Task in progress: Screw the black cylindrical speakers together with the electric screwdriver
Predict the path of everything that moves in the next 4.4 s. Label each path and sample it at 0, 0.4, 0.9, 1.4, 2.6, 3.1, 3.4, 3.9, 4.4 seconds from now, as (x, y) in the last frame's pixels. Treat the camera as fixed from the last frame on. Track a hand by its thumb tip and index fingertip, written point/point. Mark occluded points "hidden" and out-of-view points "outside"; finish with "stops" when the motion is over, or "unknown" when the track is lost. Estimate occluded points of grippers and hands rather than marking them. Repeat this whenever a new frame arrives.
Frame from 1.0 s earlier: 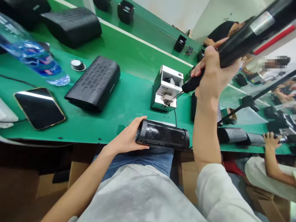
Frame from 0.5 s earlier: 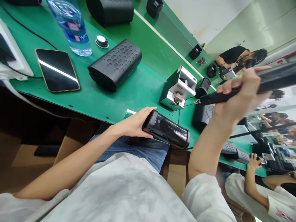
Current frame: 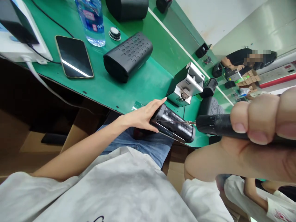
black electric screwdriver: (250, 126) (229, 109) (215, 106) outside outside (252, 131) (235, 126) (274, 129) (295, 63)
left hand: (158, 134)/(168, 99) (159, 133)/(167, 100) (159, 132)/(169, 104) (156, 128)/(168, 102) (157, 128)/(168, 101) (156, 130)/(167, 99) (156, 129)/(169, 101) (154, 127)/(169, 101) (154, 126)/(167, 100)
right hand: (275, 100)/(281, 128) (236, 76)/(240, 109) (201, 98)/(219, 93) (280, 88)/outside outside unknown

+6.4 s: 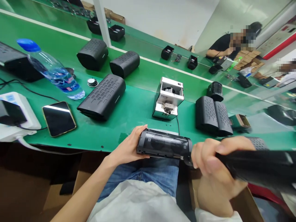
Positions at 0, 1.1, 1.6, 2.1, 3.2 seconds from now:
black electric screwdriver: hidden (291, 99) outside hidden hidden
black cylindrical speaker: (164, 146) (164, 145) (162, 144) (162, 144) (155, 143)
left hand: (148, 156)/(147, 126) (148, 153)/(146, 123) (150, 155)/(144, 122) (150, 154)/(146, 124) (140, 152)/(144, 126)

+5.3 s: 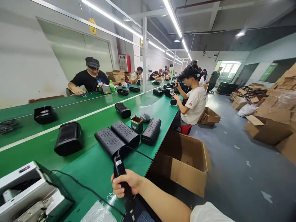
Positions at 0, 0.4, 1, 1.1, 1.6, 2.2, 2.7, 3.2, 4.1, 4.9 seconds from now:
black electric screwdriver: (122, 179) (124, 184) (118, 172) (63, 191) outside hidden hidden hidden hidden outside
right hand: (105, 180)/(107, 187) (114, 184)/(110, 190) (111, 150)/(101, 154) (52, 174)/(27, 181) unknown

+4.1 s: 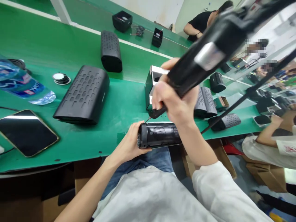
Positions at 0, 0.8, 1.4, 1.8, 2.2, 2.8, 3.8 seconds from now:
black electric screwdriver: (201, 62) (218, 46) (215, 75) (204, 77) (206, 83) (251, 58) (248, 83)
right hand: (158, 77)/(168, 65) (199, 37)/(199, 49) (206, 60)/(218, 51) (163, 84)/(176, 84) (163, 96)/(173, 94) (223, 46)/(238, 49) (232, 78)/(252, 66)

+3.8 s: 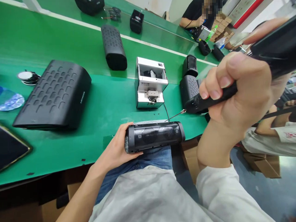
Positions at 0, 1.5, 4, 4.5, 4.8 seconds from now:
black electric screwdriver: (250, 71) (250, 83) hidden (227, 95) (254, 84)
right hand: (227, 65)/(258, 42) (235, 65)/(266, 49) unknown

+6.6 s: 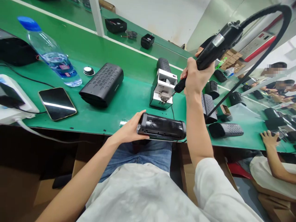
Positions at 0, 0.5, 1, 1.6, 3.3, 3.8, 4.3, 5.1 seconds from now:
black electric screwdriver: (208, 54) (206, 103) (169, 108) (175, 95) hidden (219, 112) (241, 95) (215, 46)
left hand: (148, 136)/(147, 110) (149, 140)/(145, 107) (151, 143)/(148, 110) (151, 142)/(150, 112) (149, 138)/(146, 108) (145, 138)/(147, 110) stops
right hand: (190, 45)/(195, 57) (197, 82)/(206, 87) (139, 108)/(152, 100) (144, 104)/(155, 99) unknown

